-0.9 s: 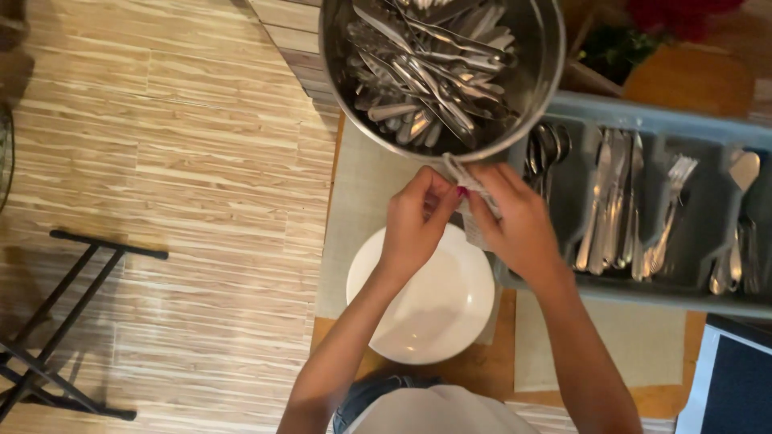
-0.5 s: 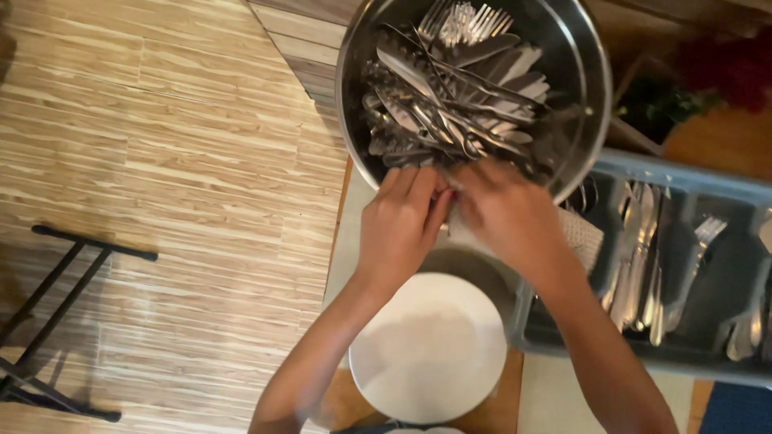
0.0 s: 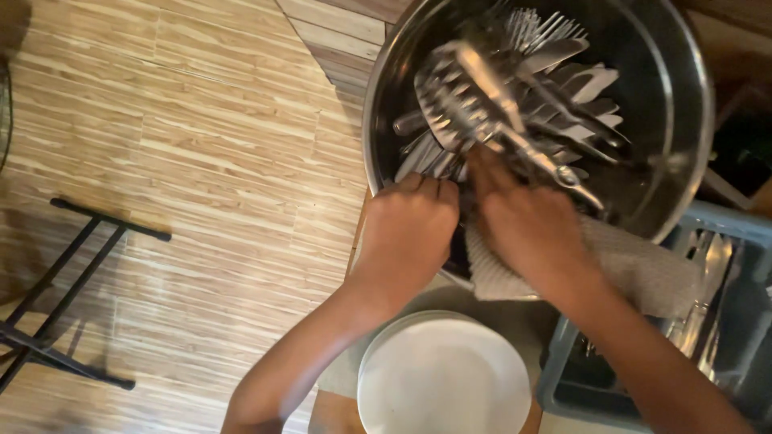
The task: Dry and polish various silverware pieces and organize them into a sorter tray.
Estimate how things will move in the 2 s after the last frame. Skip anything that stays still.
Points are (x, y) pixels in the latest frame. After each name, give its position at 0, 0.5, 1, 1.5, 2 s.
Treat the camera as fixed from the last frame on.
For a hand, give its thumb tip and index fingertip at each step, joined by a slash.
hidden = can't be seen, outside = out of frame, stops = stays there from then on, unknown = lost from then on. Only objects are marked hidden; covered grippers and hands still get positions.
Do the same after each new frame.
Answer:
grey textured dish cloth: (603, 263) (600, 254) (631, 274) (561, 295) (557, 371)
small bunch of silverware: hidden hidden (463, 185) (513, 219) (588, 330)
left hand: (431, 219)/(441, 207) (443, 201)/(450, 183) (491, 231)/(480, 228) (509, 227)/(514, 204) (565, 311)/(575, 298)
right hand: (491, 213)/(475, 154) (488, 198)/(476, 156) (497, 199)/(504, 187) (520, 232)/(520, 210) (563, 327)/(572, 291)

